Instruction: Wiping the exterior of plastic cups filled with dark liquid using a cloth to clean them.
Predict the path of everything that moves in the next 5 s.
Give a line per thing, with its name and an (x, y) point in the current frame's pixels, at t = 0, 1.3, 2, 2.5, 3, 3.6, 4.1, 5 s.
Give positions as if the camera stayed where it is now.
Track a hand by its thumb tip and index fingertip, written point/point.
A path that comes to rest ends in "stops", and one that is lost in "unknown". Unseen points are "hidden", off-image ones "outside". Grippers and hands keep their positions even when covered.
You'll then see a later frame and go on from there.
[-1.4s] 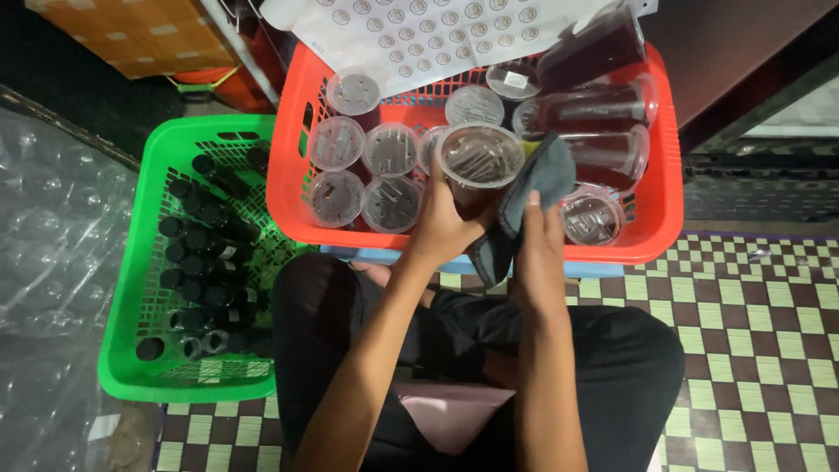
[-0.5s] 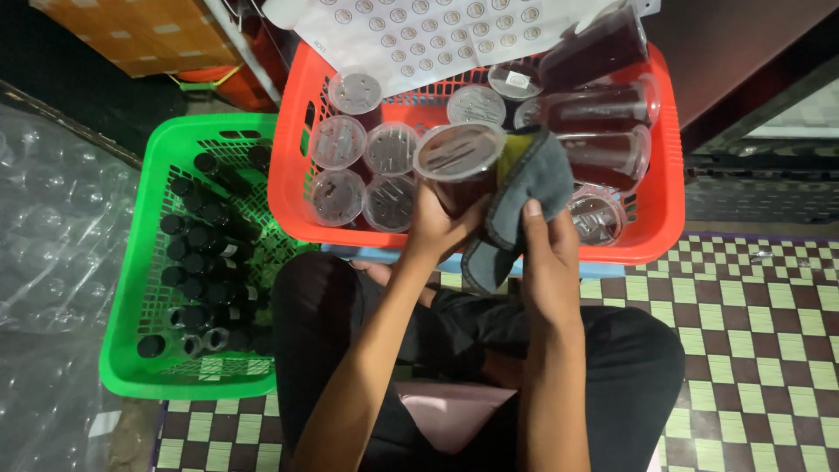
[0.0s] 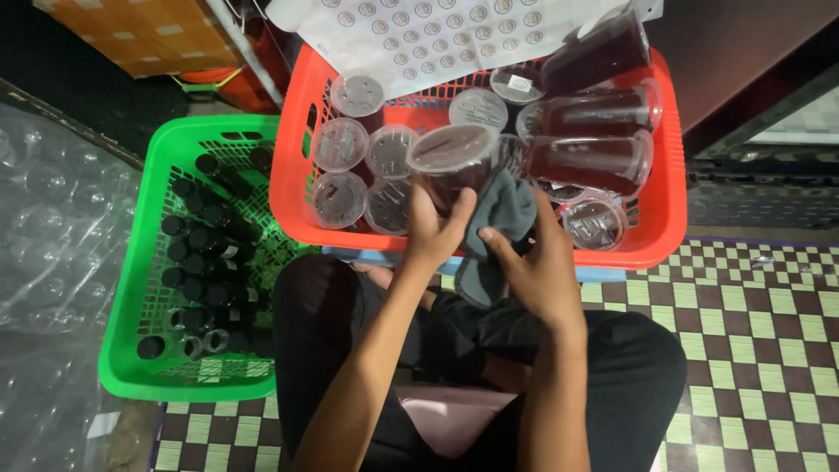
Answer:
sealed plastic cup of dark drink: (455, 173) (464, 184) (463, 191) (491, 182) (471, 166) (476, 170) (438, 159) (474, 170)
grey and yellow cloth: (496, 229) (504, 205) (525, 218) (524, 212) (504, 225) (500, 234) (477, 239) (515, 207)
left hand: (469, 191)/(442, 151) (440, 179)/(437, 140) (430, 170)/(425, 134) (507, 214)/(464, 144) (484, 177)/(456, 138) (488, 184)/(462, 145) (414, 142)/(408, 147) (493, 189)/(437, 141)
right hand: (483, 229)/(510, 183) (471, 209)/(527, 160) (518, 210)/(528, 191) (535, 190)/(523, 166) (510, 219)/(506, 212) (501, 228)/(525, 195) (481, 229)/(498, 203) (512, 195)/(527, 167)

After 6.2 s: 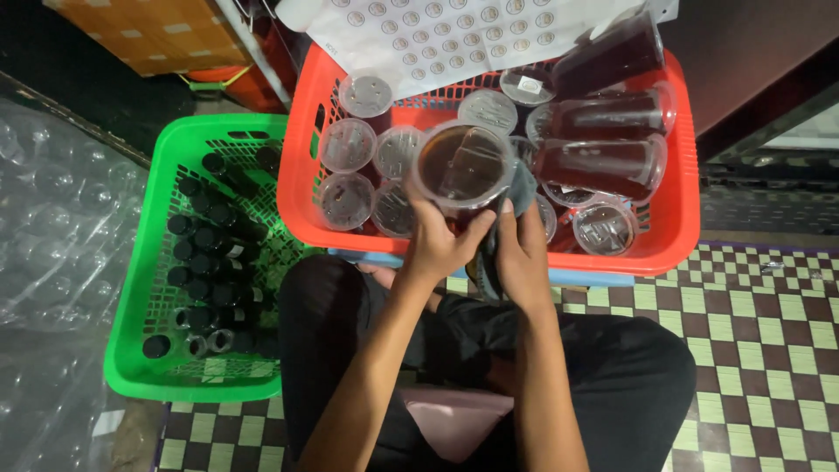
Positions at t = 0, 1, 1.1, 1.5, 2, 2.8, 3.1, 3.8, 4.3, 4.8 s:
sealed plastic cup of dark drink: (463, 176) (499, 171) (494, 169) (493, 174) (483, 167) (430, 155) (421, 157) (502, 188) (493, 202) (504, 216)
grey and yellow cloth: (507, 216) (523, 225) (521, 217) (509, 240) (522, 207) (495, 202) (482, 219) (544, 209) (528, 203) (550, 208)
left hand: (495, 211)/(423, 152) (505, 209)/(465, 139) (504, 205)/(455, 133) (506, 210)/(451, 135) (500, 200)/(457, 136) (468, 185)/(425, 150) (462, 182)/(416, 144) (516, 223)/(476, 151) (495, 227)/(492, 162) (503, 235)/(505, 179)
right hand: (504, 201)/(506, 170) (526, 188)/(532, 161) (526, 196)/(529, 166) (506, 187)/(507, 160) (515, 203)/(527, 170) (489, 207)/(527, 176) (485, 205)/(491, 208) (552, 197)/(546, 194) (526, 200)/(548, 163) (531, 208)/(553, 183)

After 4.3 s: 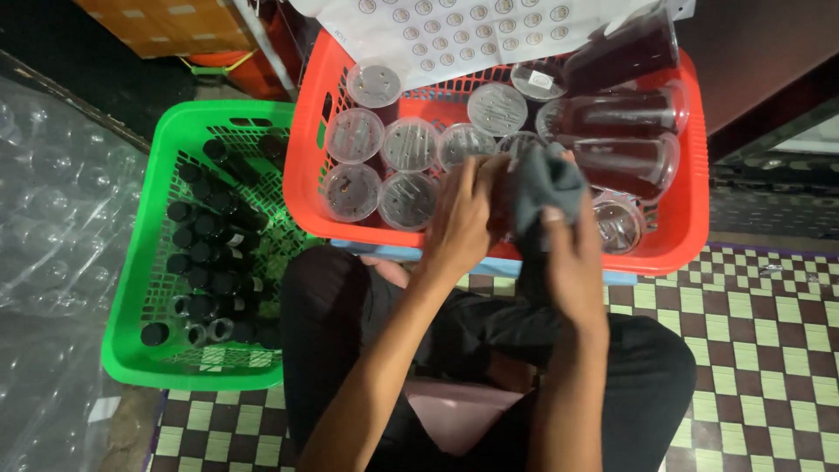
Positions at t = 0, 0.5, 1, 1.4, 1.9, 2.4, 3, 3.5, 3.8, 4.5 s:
sealed plastic cup of dark drink: (503, 197) (515, 212) (523, 211) (524, 211) (506, 209) (518, 212) (521, 209) (519, 224) (520, 209) (522, 217)
grey and yellow cloth: (541, 199) (563, 205) (612, 212) (620, 207) (536, 219) (573, 219) (549, 254) (568, 221) (533, 257) (548, 263)
left hand: (504, 223)/(506, 156) (512, 231)/(518, 174) (516, 221)/(521, 175) (518, 226)/(520, 174) (515, 224)/(508, 170) (507, 223)/(519, 174) (503, 222)/(511, 170) (514, 226)/(521, 183) (515, 212)/(509, 174) (502, 217)/(515, 180)
right hand: (540, 196)/(563, 159) (543, 205)/(567, 179) (602, 218)/(638, 192) (611, 214)/(678, 170) (519, 233)/(532, 186) (551, 209)/(572, 184) (521, 263)/(524, 226) (543, 213)/(562, 187) (520, 265)/(509, 235) (533, 272)/(533, 201)

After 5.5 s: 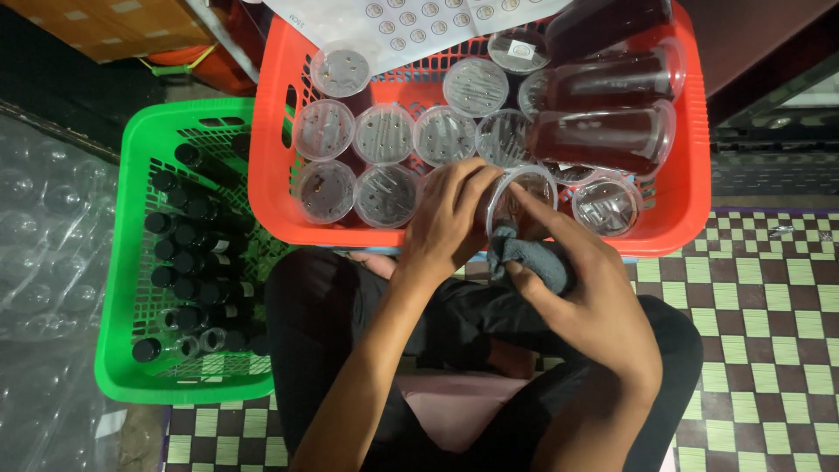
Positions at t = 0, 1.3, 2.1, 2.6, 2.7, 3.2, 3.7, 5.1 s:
sealed plastic cup of dark drink: (509, 206) (495, 209) (510, 223) (501, 208) (511, 204) (514, 219) (506, 233) (488, 166)
grey and yellow cloth: (528, 261) (524, 176) (561, 207) (518, 247) (476, 277) (602, 200) (544, 213) (465, 215)
left hand: (478, 210)/(497, 168) (485, 212)/(488, 164) (497, 203)/(513, 178) (502, 215)/(516, 186) (508, 212)/(518, 186) (498, 212)/(504, 172) (491, 202)/(492, 183) (476, 181)/(471, 159)
right hand: (513, 266)/(514, 188) (514, 206)/(546, 139) (559, 205)/(566, 158) (518, 265)/(500, 221) (476, 297)/(455, 256) (610, 208)/(630, 163) (535, 239)/(531, 182) (473, 207)/(488, 155)

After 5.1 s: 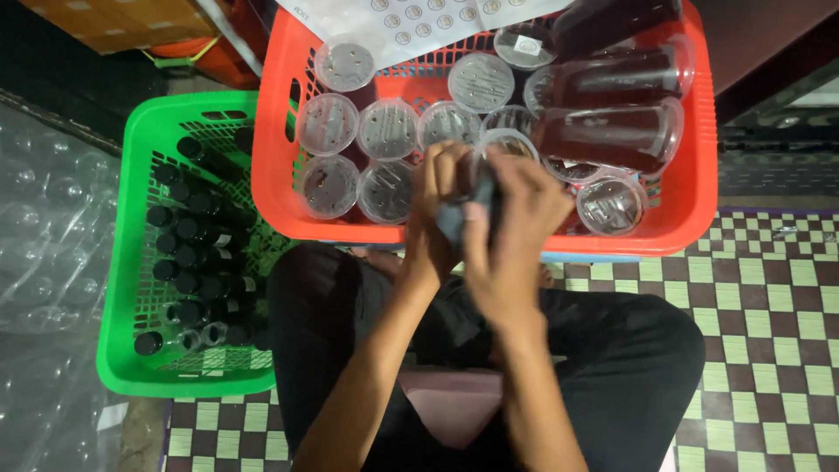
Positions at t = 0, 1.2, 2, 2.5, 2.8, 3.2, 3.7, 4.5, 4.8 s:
sealed plastic cup of dark drink: (492, 164) (474, 174) (498, 189) (488, 185) (498, 196) (498, 178) (481, 181) (493, 189) (506, 183)
grey and yellow cloth: (468, 212) (533, 177) (538, 199) (522, 185) (534, 187) (486, 203) (505, 188) (537, 187) (562, 199)
left hand: (479, 179)/(474, 157) (448, 168)/(442, 136) (498, 188)/(483, 153) (489, 195)/(478, 143) (485, 204)/(484, 156) (492, 192)/(475, 146) (490, 195)/(480, 149) (482, 172)/(486, 162) (483, 191)/(487, 148)
right hand: (476, 205)/(491, 153) (543, 204)/(564, 186) (566, 182)/(571, 136) (502, 210)/(510, 175) (533, 196)/(549, 160) (463, 228)/(475, 183) (489, 215)/(493, 167) (533, 194)/(543, 189) (602, 149)/(619, 149)

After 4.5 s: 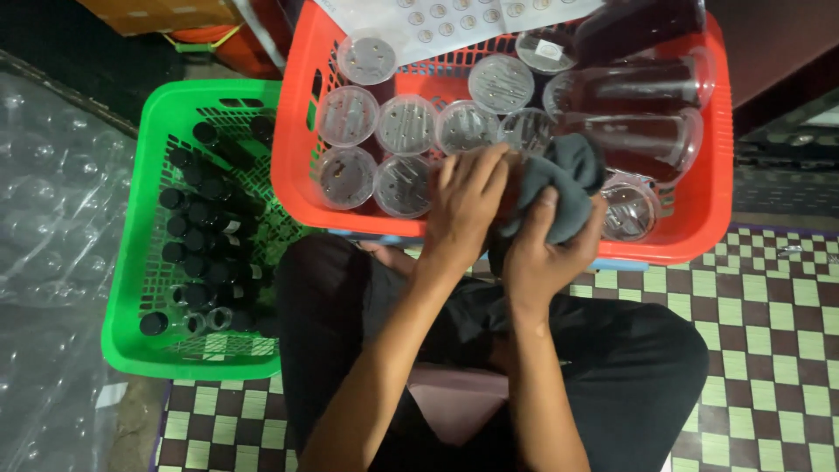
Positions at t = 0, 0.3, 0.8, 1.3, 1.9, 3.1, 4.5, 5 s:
sealed plastic cup of dark drink: (511, 187) (524, 183) (506, 178) (526, 186) (520, 183) (542, 177) (504, 167) (511, 173)
grey and yellow cloth: (556, 187) (581, 200) (539, 185) (603, 189) (560, 188) (566, 239) (525, 183) (551, 180)
left hand: (501, 170)/(506, 160) (499, 189)/(509, 147) (499, 175)/(508, 153) (499, 184)/(512, 144) (497, 184)/(511, 149) (526, 185)/(530, 132) (519, 185)/(508, 139) (534, 189)/(515, 144)
right hand: (551, 194)/(562, 190) (627, 151)/(640, 153) (502, 187)/(556, 150) (587, 176)/(616, 181) (559, 168)/(570, 155) (612, 184)/(571, 176) (506, 208)/(523, 142) (535, 188)/(580, 129)

